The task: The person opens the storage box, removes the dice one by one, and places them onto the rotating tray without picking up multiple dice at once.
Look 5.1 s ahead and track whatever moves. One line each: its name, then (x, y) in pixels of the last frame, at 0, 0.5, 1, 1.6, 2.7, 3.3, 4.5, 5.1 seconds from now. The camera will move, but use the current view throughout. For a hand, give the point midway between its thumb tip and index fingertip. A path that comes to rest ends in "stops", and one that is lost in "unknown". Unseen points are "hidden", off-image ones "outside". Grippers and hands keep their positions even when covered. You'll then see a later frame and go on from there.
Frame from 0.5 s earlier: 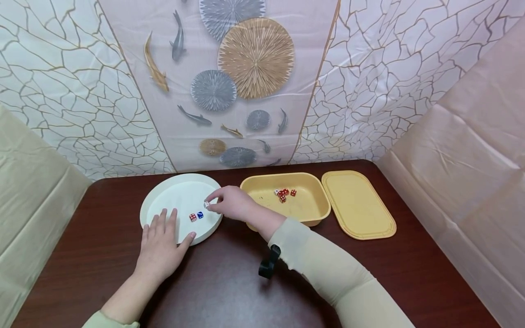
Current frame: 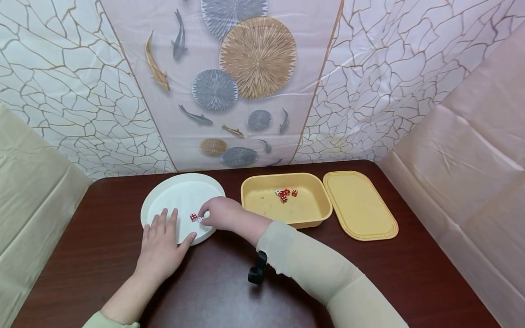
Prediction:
right hand: (207, 220) (209, 224) (210, 224) (208, 215) (258, 189) (288, 189) (288, 201) (289, 200)

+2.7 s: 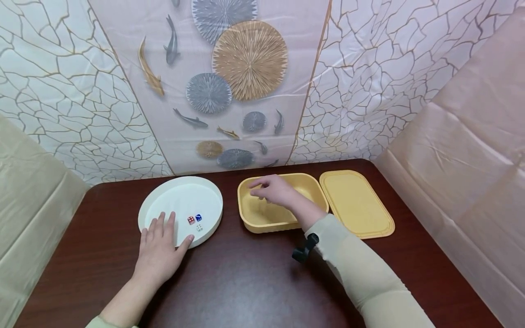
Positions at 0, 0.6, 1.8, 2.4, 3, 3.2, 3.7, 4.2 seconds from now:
red die with white pips: (280, 199) (280, 199) (281, 199) (283, 198) (280, 196) (278, 194) (256, 188) (218, 186)
right hand: (255, 190) (284, 190) (285, 201) (286, 200) (285, 196) (281, 195) (259, 189) (223, 188)

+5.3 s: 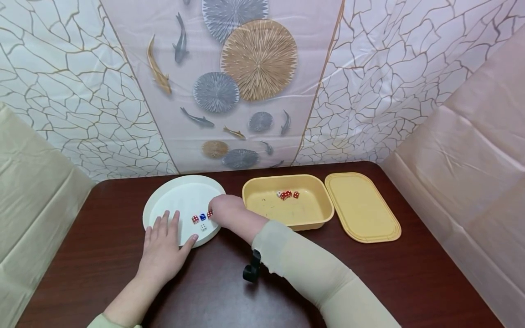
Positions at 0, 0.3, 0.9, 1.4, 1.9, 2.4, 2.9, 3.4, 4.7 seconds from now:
red die with white pips: (296, 195) (296, 195) (296, 195) (296, 195) (296, 195) (296, 195) (295, 194) (297, 192) (277, 182)
right hand: (219, 216) (221, 215) (217, 206) (242, 192) (281, 188) (295, 190) (301, 191) (302, 195) (280, 182)

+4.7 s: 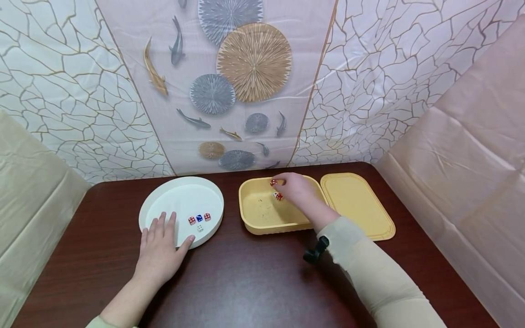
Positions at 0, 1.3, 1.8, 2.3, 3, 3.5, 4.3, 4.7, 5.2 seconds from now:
red die with white pips: (273, 182) (206, 194) (207, 203) stops
right hand: (277, 183) (212, 195) (214, 203) (217, 208) (212, 199) (227, 191) (280, 187) (286, 187) (291, 191)

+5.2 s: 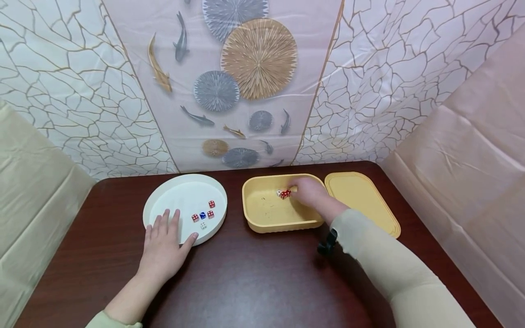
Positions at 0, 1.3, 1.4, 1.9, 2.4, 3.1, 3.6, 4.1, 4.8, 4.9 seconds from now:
red die with white pips: (288, 192) (289, 190) (286, 187) (252, 181) (218, 186) (202, 199) (202, 203) stops
right hand: (294, 190) (293, 190) (290, 188) (256, 182) (223, 188) (209, 201) (211, 205) (208, 200) (229, 184) (234, 183)

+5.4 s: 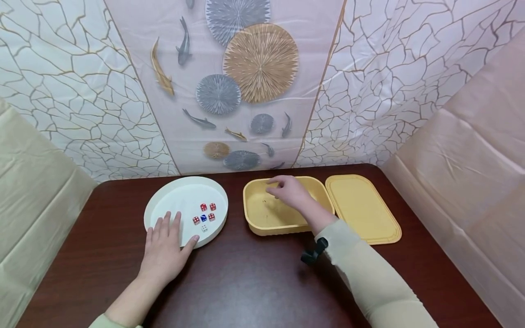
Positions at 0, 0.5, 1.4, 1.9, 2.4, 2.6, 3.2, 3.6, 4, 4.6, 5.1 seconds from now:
red die with white pips: (284, 197) (284, 197) (284, 197) (284, 196) (284, 194) (283, 193) (265, 185) (237, 186) (209, 193) (195, 206) (191, 208)
right hand: (271, 186) (287, 189) (288, 197) (286, 197) (288, 195) (287, 194) (270, 185) (242, 186) (216, 194) (201, 206) (201, 208)

